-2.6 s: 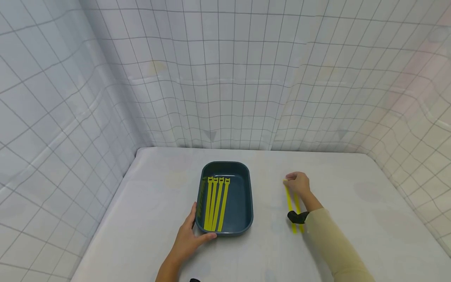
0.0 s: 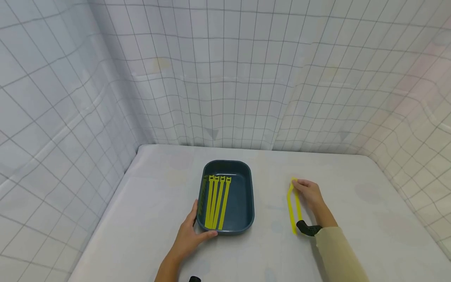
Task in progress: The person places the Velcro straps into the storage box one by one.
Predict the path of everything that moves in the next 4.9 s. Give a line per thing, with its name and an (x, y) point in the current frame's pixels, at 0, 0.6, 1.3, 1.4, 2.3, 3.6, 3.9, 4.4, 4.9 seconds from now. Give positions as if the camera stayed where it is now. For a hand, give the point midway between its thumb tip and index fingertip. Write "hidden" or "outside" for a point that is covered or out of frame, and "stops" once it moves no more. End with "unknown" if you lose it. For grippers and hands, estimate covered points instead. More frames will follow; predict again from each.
yellow Velcro strap: (290, 206) (295, 203) (298, 202) (299, 202) (305, 204) (262, 187) (246, 195) (239, 200) (236, 203)
right hand: (286, 181) (292, 176) (295, 175) (296, 176) (305, 183) (269, 168) (250, 174) (240, 180) (235, 182)

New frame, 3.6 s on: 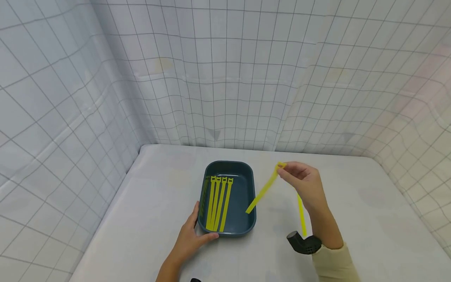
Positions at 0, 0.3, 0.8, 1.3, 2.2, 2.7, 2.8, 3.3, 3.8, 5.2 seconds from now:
yellow Velcro strap: (264, 190) (248, 197) (241, 202) (238, 205) (234, 202) stops
right hand: (272, 171) (252, 176) (242, 182) (237, 184) (232, 177) (229, 176) (228, 176) (230, 179) (232, 177) (256, 171)

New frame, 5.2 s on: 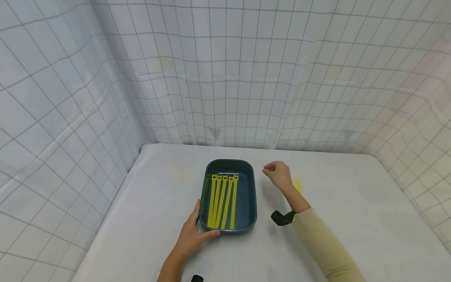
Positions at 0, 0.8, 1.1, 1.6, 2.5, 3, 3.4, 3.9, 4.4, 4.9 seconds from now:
yellow Velcro strap: (299, 188) (299, 188) (299, 188) (299, 188) (299, 188) (302, 203) (302, 203) (301, 203) (303, 203) (305, 205)
right hand: (256, 169) (276, 177) (283, 177) (290, 179) (291, 180) (291, 180) (292, 182) (294, 179) (296, 177) (298, 174)

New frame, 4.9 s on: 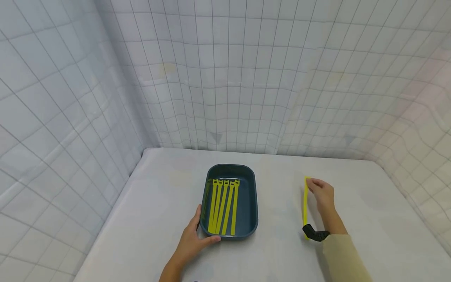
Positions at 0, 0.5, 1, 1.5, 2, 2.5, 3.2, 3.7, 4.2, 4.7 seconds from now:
yellow Velcro strap: (305, 208) (308, 208) (314, 209) (318, 210) (318, 208) (280, 188) (248, 206) (245, 205) stops
right hand: (300, 179) (307, 179) (316, 184) (321, 186) (322, 184) (284, 165) (246, 180) (243, 180) (240, 176) (240, 176)

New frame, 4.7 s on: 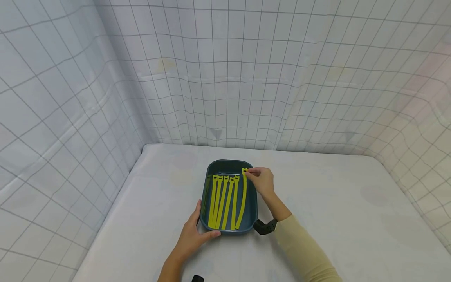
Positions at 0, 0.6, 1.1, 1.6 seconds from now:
right hand: (239, 172) (239, 171) (240, 171) (249, 176)

